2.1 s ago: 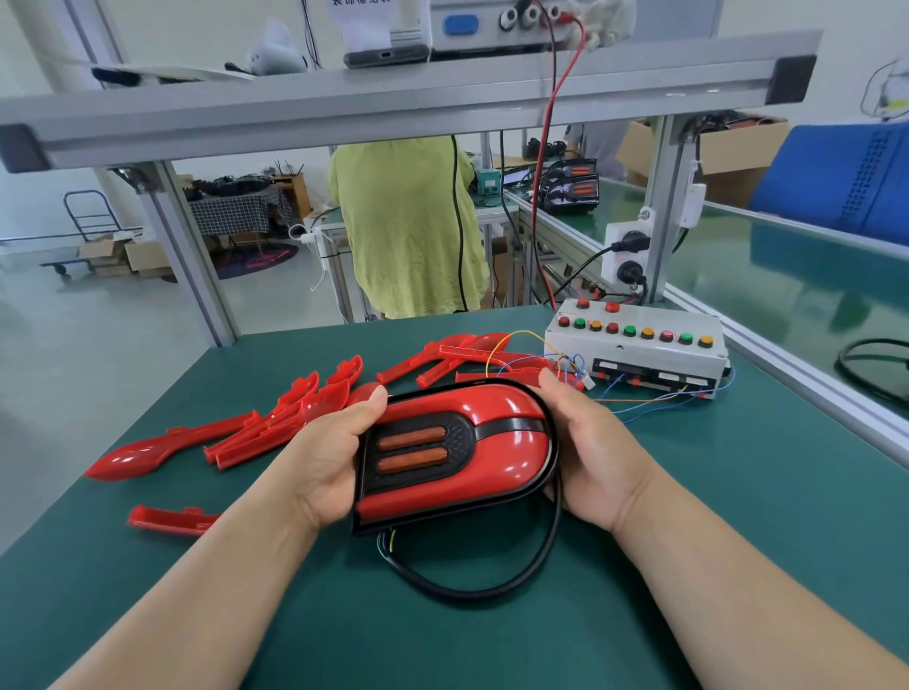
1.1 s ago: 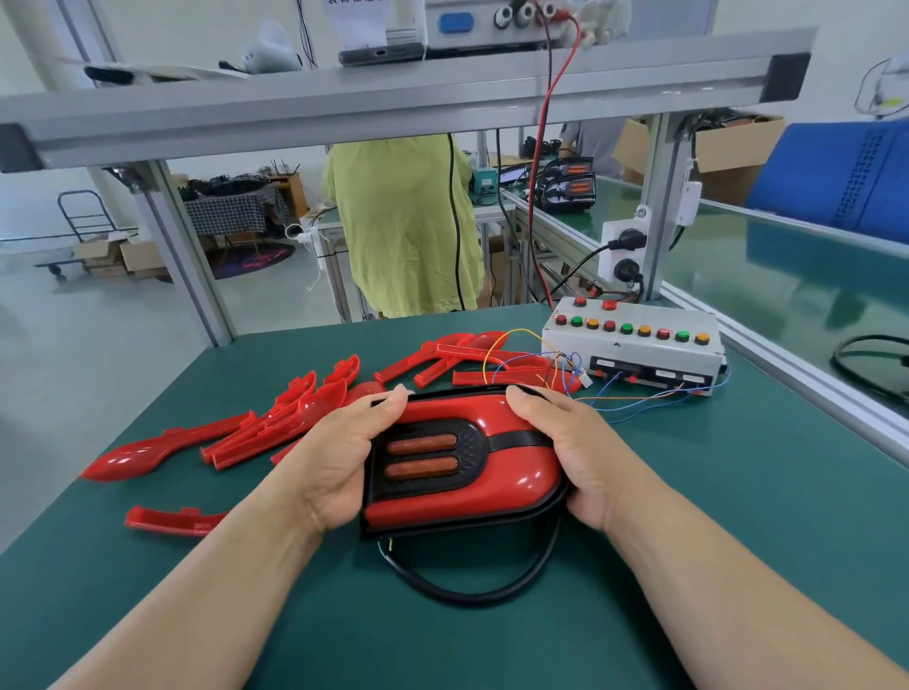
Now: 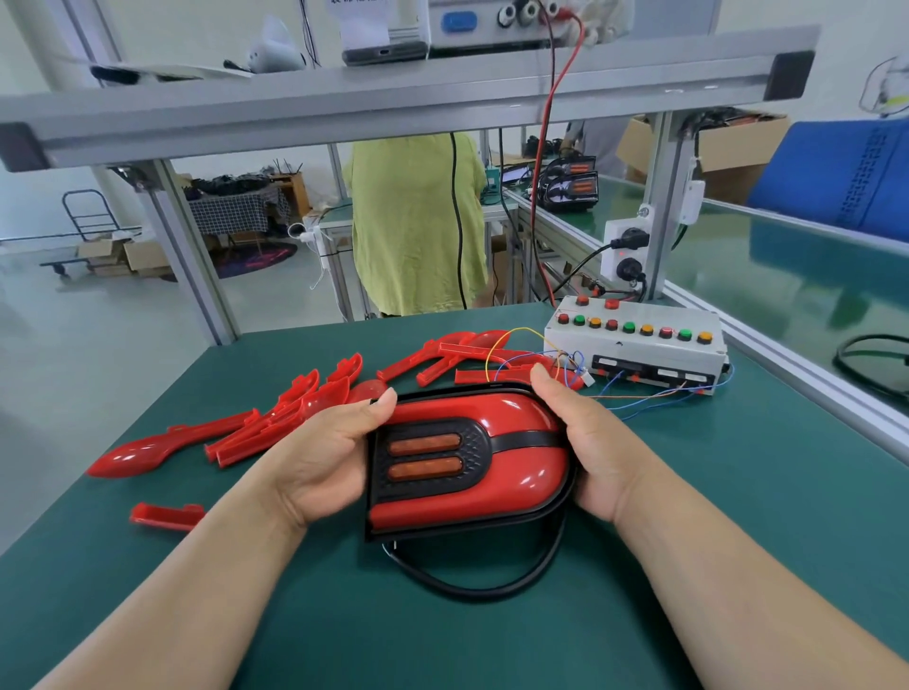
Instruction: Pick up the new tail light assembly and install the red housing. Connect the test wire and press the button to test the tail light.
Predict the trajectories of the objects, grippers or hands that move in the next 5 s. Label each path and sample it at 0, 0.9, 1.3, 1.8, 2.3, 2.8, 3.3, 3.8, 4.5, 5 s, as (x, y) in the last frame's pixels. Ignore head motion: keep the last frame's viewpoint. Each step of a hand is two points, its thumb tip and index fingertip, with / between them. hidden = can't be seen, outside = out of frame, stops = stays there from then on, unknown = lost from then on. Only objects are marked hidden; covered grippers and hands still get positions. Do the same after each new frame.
red and black tail light with cable: (469, 460) (467, 425) (483, 409) (531, 431) (497, 434) (442, 490) (450, 484) (445, 482) (450, 486) (467, 482)
multicolored test wires with white connector: (567, 364) (567, 364) (567, 364) (567, 364) (567, 364) (567, 364) (567, 364) (567, 364) (563, 372) (576, 382)
left hand: (398, 389)/(444, 402) (392, 374)/(439, 387) (413, 387)/(458, 390) (424, 376)/(453, 398) (446, 367)/(484, 414) (428, 408)/(413, 460) (449, 308)/(492, 345) (379, 299)/(419, 309) (428, 290)/(464, 309) (510, 297)/(530, 319)
right hand: (524, 368)/(487, 388) (575, 341)/(501, 357) (513, 368)/(488, 355) (589, 330)/(528, 350) (604, 314)/(521, 370) (599, 347)/(580, 338) (573, 385)/(557, 372) (567, 410)/(573, 415) (595, 331)/(572, 371) (548, 385)/(539, 379)

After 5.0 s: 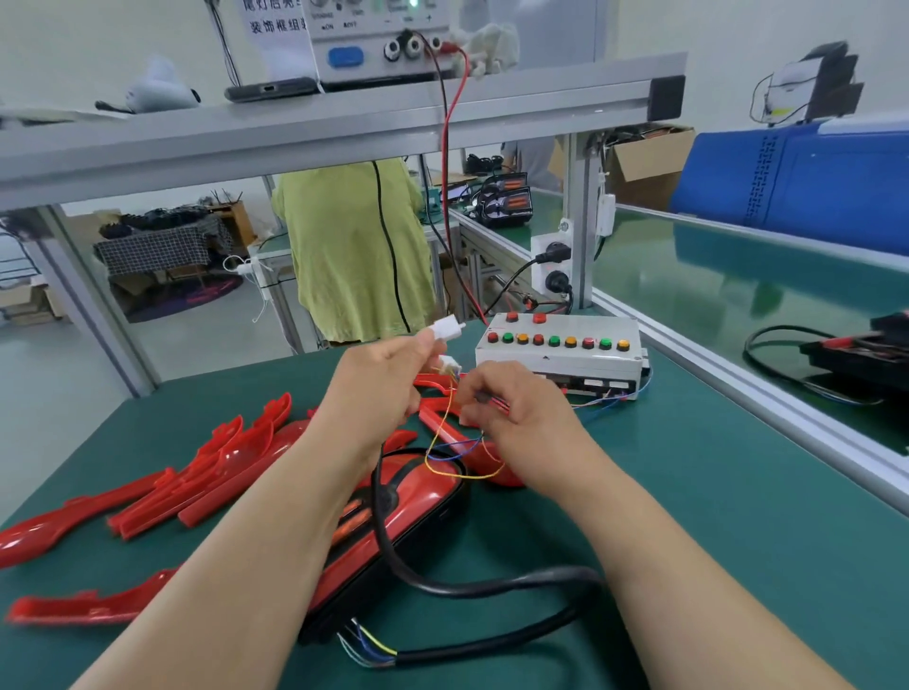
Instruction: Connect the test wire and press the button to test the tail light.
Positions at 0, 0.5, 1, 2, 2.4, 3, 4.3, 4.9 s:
red and black tail light with cable: (391, 524) (377, 530) (381, 527) (376, 531) stops
multicolored test wires with white connector: (462, 420) (502, 428) (497, 430) (494, 433) (492, 431) (486, 434) (484, 441) (487, 447)
left hand: (421, 326)/(444, 347) (423, 357)/(417, 408) (432, 376)/(447, 378) (429, 376)/(439, 417) (425, 381)/(427, 430) (423, 380)/(427, 416) (421, 393)/(444, 382) (423, 392)/(438, 378)
right hand: (470, 411)/(457, 407) (491, 366)/(493, 358) (487, 375)/(483, 391) (481, 389)/(474, 375) (478, 388)/(472, 375) (464, 393)/(460, 367) (467, 388)/(455, 380) (455, 397)/(450, 382)

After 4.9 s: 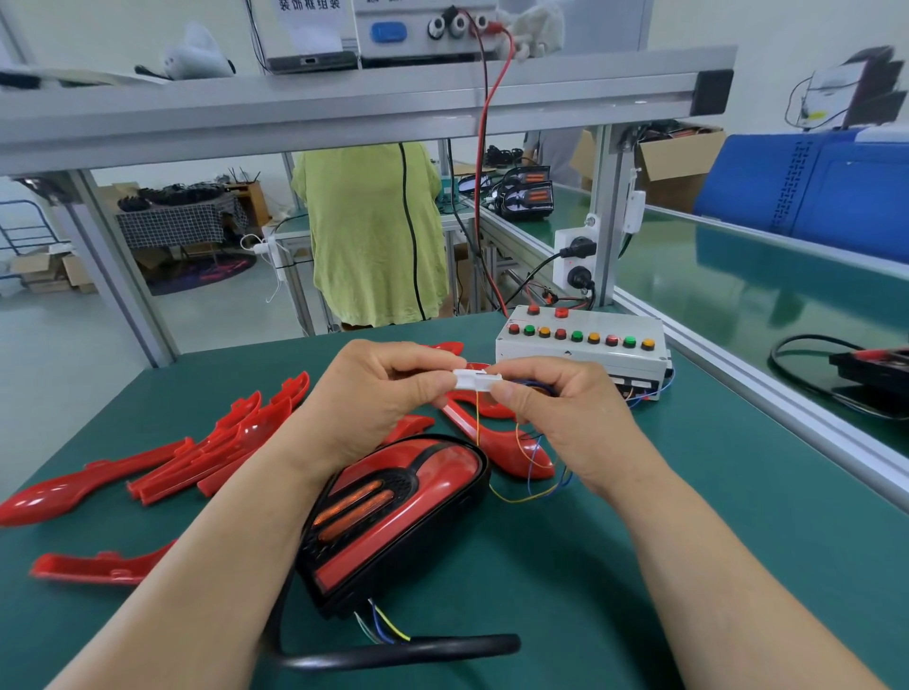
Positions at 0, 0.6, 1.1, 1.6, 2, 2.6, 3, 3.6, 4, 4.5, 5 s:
red and black tail light with cable: (393, 514) (393, 516) (385, 510) (451, 526) stops
multicolored test wires with white connector: (520, 435) (521, 448) (528, 436) (559, 420) (548, 450) (538, 448) (535, 454) stops
left hand: (450, 378)/(466, 364) (460, 401)/(472, 359) (360, 448)/(325, 470) (462, 419)/(476, 442) (454, 344)/(504, 307) (455, 340)/(517, 296) (458, 339)/(522, 293) (462, 341)/(521, 296) (477, 340)/(539, 301) (483, 343)/(548, 303) (493, 332)/(559, 299)
right hand: (482, 384)/(481, 369) (470, 398)/(469, 381) (504, 376)/(500, 375) (542, 360)/(539, 355) (529, 410)/(520, 404) (492, 424)/(495, 416) (496, 434)/(491, 427) (490, 428)/(492, 422) (500, 432)/(495, 428) (494, 431)/(492, 428) (490, 431)/(483, 420)

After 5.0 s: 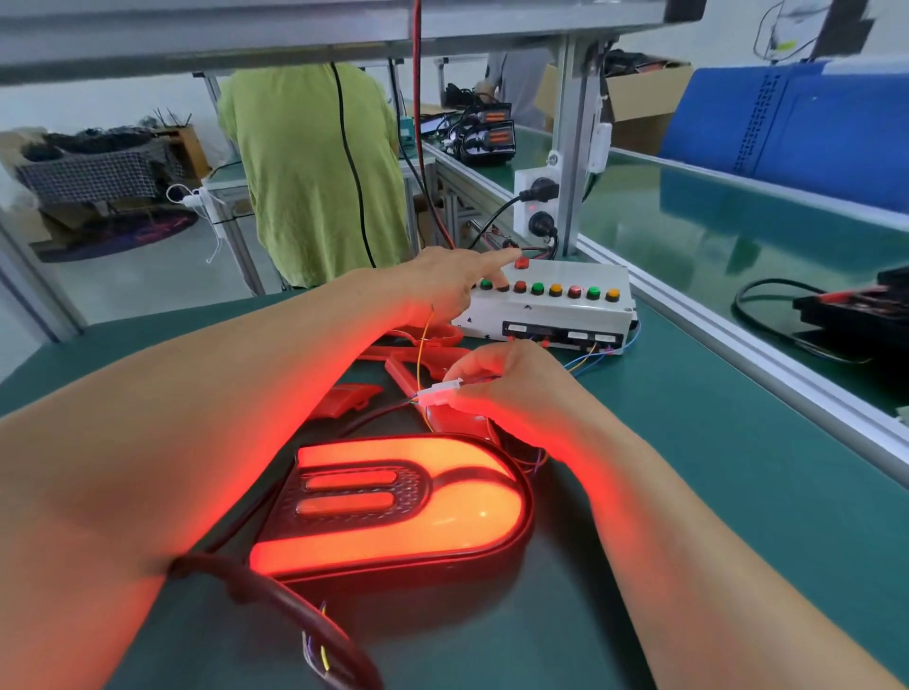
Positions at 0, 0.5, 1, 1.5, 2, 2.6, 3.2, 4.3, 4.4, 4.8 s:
multicolored test wires with white connector: (491, 424) (491, 427) (490, 427) (493, 427) (490, 428) (490, 424) (477, 381) (493, 392) (493, 394) (498, 404)
left hand: (445, 287)/(517, 247) (505, 281)/(578, 257) (493, 298)/(583, 279) (508, 290)/(592, 283) (454, 280)/(521, 248) (452, 284)/(513, 250) (430, 398)/(435, 387) (385, 394)/(385, 394) (381, 392)/(388, 390) (348, 366)/(333, 405)
right hand: (439, 400)/(433, 387) (452, 397)/(447, 393) (450, 395)/(446, 394) (429, 393)/(436, 391) (442, 396)/(442, 395) (441, 394)/(442, 390) (434, 392)/(433, 378) (454, 388)/(462, 382) (448, 387)/(461, 384) (464, 356)/(479, 334)

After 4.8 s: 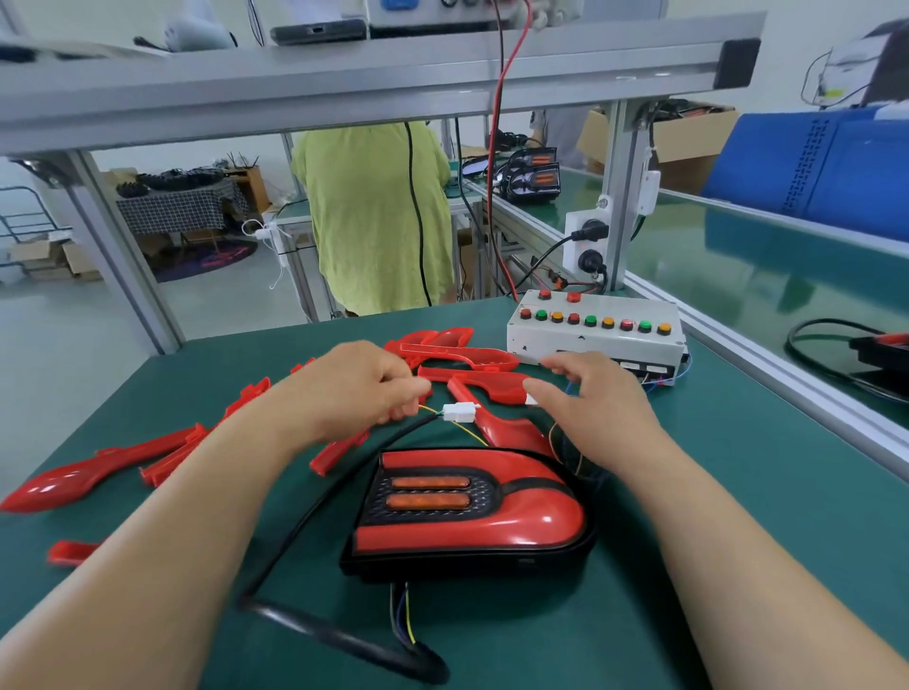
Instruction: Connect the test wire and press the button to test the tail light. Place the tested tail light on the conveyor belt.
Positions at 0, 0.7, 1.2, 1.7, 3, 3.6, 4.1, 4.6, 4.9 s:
red and black tail light with cable: (469, 509) (467, 515) (450, 315) (543, 311) (465, 215) outside hidden outside outside
left hand: (425, 383)/(411, 416) (450, 403)/(440, 472) (367, 302)/(423, 324) (418, 279)/(476, 313) (380, 239)/(397, 220) (682, 133)/(743, 161) outside outside outside
right hand: (525, 379)/(537, 360) (532, 372)/(530, 392) (583, 309)/(542, 332) (592, 304)/(502, 311) (516, 166)/(434, 213) outside/(878, 87) unknown

